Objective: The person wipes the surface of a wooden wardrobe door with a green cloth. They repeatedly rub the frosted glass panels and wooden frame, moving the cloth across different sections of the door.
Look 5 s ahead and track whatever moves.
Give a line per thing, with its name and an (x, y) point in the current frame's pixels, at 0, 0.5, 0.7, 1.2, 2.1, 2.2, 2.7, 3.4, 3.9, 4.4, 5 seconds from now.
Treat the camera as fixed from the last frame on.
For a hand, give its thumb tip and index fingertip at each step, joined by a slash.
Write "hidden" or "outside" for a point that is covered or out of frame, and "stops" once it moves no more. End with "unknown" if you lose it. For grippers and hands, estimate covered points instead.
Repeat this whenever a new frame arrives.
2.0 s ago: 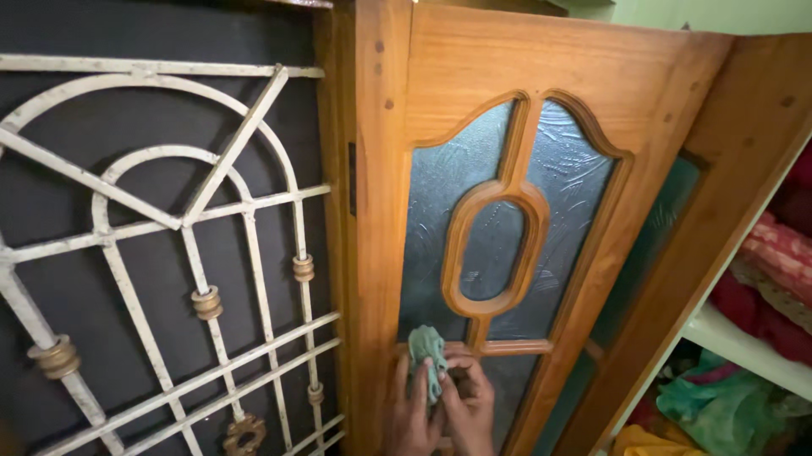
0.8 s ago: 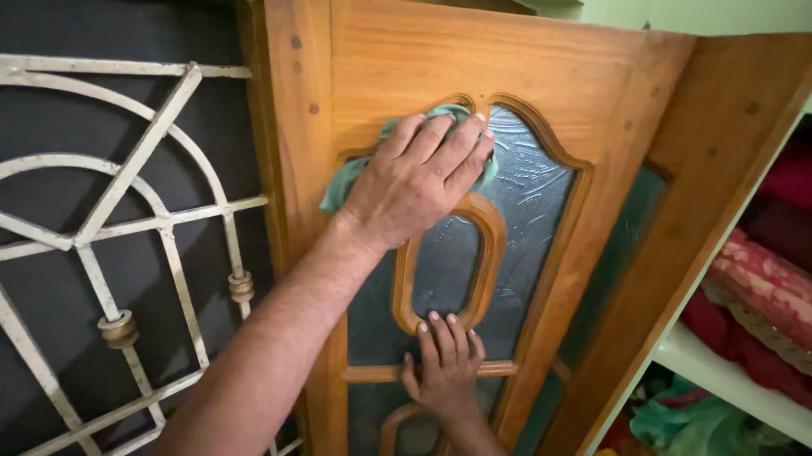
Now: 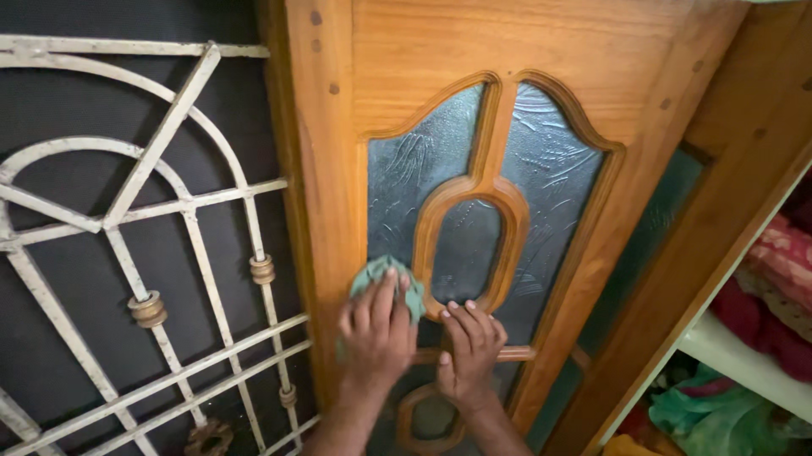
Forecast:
green cloth: (383, 294) (410, 341) (406, 341) (425, 353) (400, 370) (382, 374) (465, 428) (438, 166) (357, 211) (468, 148) (430, 245)
left hand: (409, 308)/(401, 278) (443, 361)/(440, 335) (430, 377)/(436, 352) (427, 378)/(426, 342) (402, 393)/(414, 359) (392, 402)/(395, 362) (458, 449)/(458, 399) (359, 246)/(335, 203) (342, 267)/(325, 208) (346, 266)/(327, 211) (348, 262)/(329, 211)
right hand: (442, 349)/(448, 311) (447, 350)/(448, 318) (447, 351)/(448, 321) (468, 380)/(473, 344) (472, 438)/(477, 413) (480, 439)/(482, 413) (454, 443)/(476, 404) (458, 145)/(459, 91) (365, 197)/(354, 161) (499, 120)/(485, 87) (426, 211)/(421, 172)

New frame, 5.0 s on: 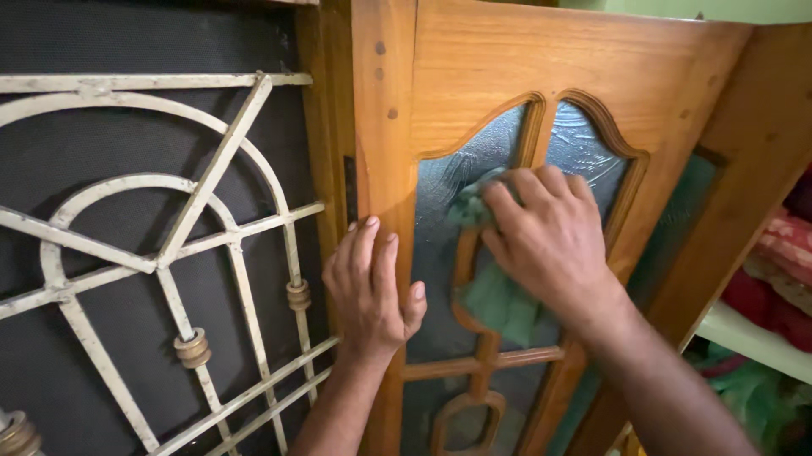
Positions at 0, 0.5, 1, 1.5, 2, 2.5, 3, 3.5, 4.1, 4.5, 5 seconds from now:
green cloth: (495, 260) (467, 213) (430, 292) (438, 377) (526, 288) (483, 298) (513, 241) (500, 325) (479, 379) (509, 253) (543, 182)
left hand: (418, 282)/(391, 234) (417, 289)/(390, 235) (422, 301)/(387, 237) (421, 292)/(391, 236) (417, 286)/(391, 238) (415, 284)/(391, 239) (415, 284)/(393, 240) (416, 279)/(392, 239) (410, 274)/(390, 239) stops
right hand: (487, 227)/(483, 191) (476, 178)/(483, 143) (430, 292)/(422, 261) (451, 394)/(440, 374) (536, 284)/(544, 260) (494, 301)/(488, 279) (526, 263)/(507, 247) (511, 326)/(508, 302) (484, 313)/(486, 297) (553, 218)/(559, 205) (547, 155)/(574, 121)

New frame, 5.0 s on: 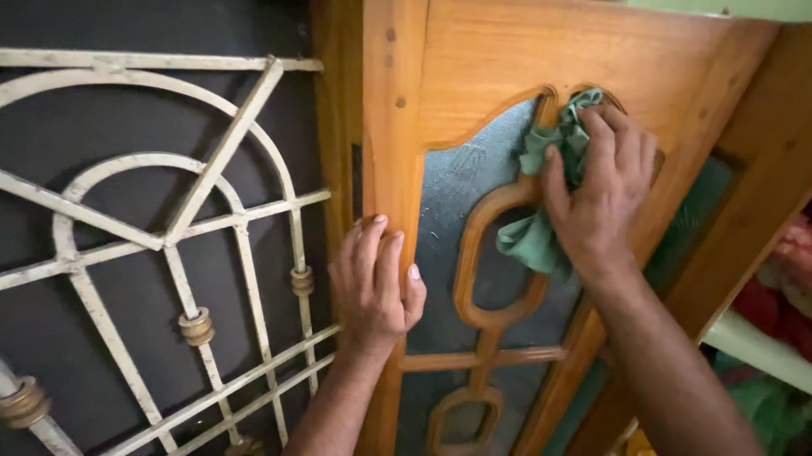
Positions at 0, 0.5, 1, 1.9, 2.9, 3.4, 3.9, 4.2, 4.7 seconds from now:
green cloth: (552, 177) (572, 189) (588, 198) (606, 259) (498, 377) (495, 353) (533, 332) (562, 282) (566, 173)
right hand: (557, 150)/(586, 115) (576, 175)/(579, 128) (596, 203)/(580, 177) (613, 249)/(610, 219) (504, 368)/(510, 344) (496, 354)/(515, 332) (540, 324)/(548, 301) (571, 275)/(578, 250) (573, 163)/(565, 140)

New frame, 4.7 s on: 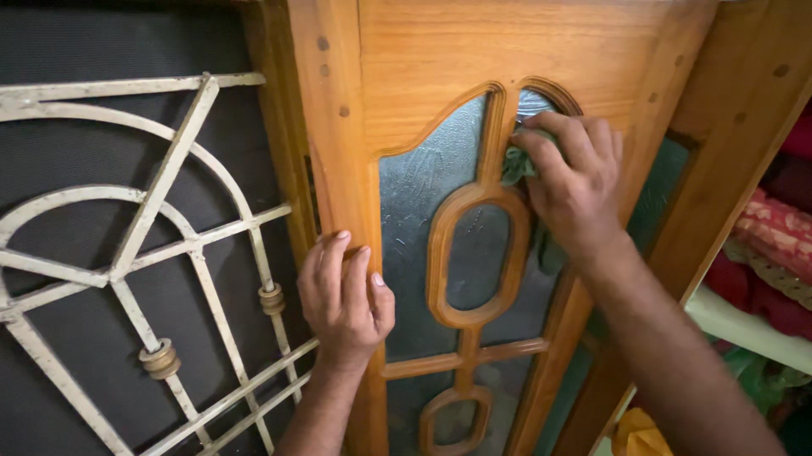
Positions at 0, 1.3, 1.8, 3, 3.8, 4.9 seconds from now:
green cloth: (524, 171) (541, 314) (486, 397) (463, 374) (449, 329) (547, 157)
left hand: (375, 272)/(362, 246) (373, 268)/(362, 244) (375, 273)/(363, 250) (464, 377)/(461, 349) (452, 355)/(432, 317) (532, 144)/(547, 111)
right hand: (531, 160)/(519, 138) (553, 315)/(546, 286) (502, 405)/(495, 373) (506, 395)/(516, 363) (501, 381)/(506, 357) (505, 379)/(505, 354)

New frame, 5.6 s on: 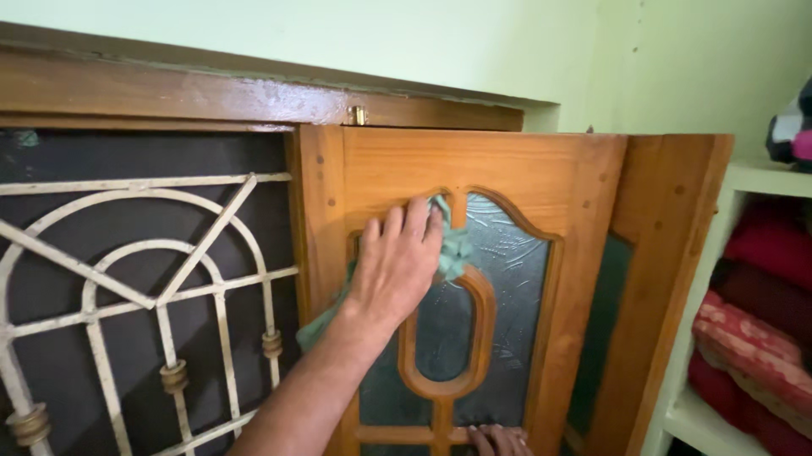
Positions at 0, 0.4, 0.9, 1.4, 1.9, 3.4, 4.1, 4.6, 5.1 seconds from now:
green cloth: (438, 253) (411, 281) (414, 247) (380, 293) (402, 422) outside (419, 324) (442, 350) (443, 330)
left hand: (421, 242)/(429, 213) (405, 274)/(421, 254) (413, 232)/(415, 213) (369, 298)/(363, 269) (399, 429)/(396, 395) (354, 420)/(352, 386) (341, 357)/(339, 334) stops
right hand: (477, 429)/(472, 425) (469, 428)/(470, 422) (472, 438)/(469, 427) (463, 447)/(472, 425) (460, 449)/(469, 424) outside/(510, 440) (429, 299)/(442, 286) (415, 354)/(409, 319) (438, 342)/(420, 315)

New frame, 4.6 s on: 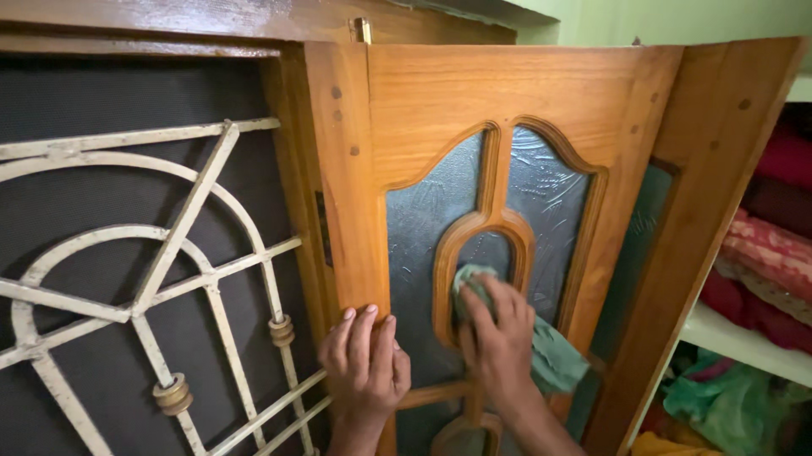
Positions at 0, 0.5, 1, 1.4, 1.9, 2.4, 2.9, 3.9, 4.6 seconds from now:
green cloth: (507, 317) (514, 296) (509, 309) (476, 381) (452, 325) (449, 340) (488, 439) hidden (579, 425)
left hand: (391, 340)/(389, 315) (391, 341)/(388, 317) (388, 342)/(387, 319) (391, 340)/(390, 315) (390, 344)/(388, 320) (391, 342)/(390, 319) (394, 346)/(392, 323) (501, 443)/(495, 419) outside/(496, 428)
right hand: (471, 322)/(465, 286) (505, 309)/(487, 282) (502, 290)/(494, 263) (483, 350)/(488, 323) (482, 277)/(489, 260) (467, 312)/(469, 283) (500, 441)/(506, 402) (525, 452)/(534, 420) (566, 421)/(585, 394)

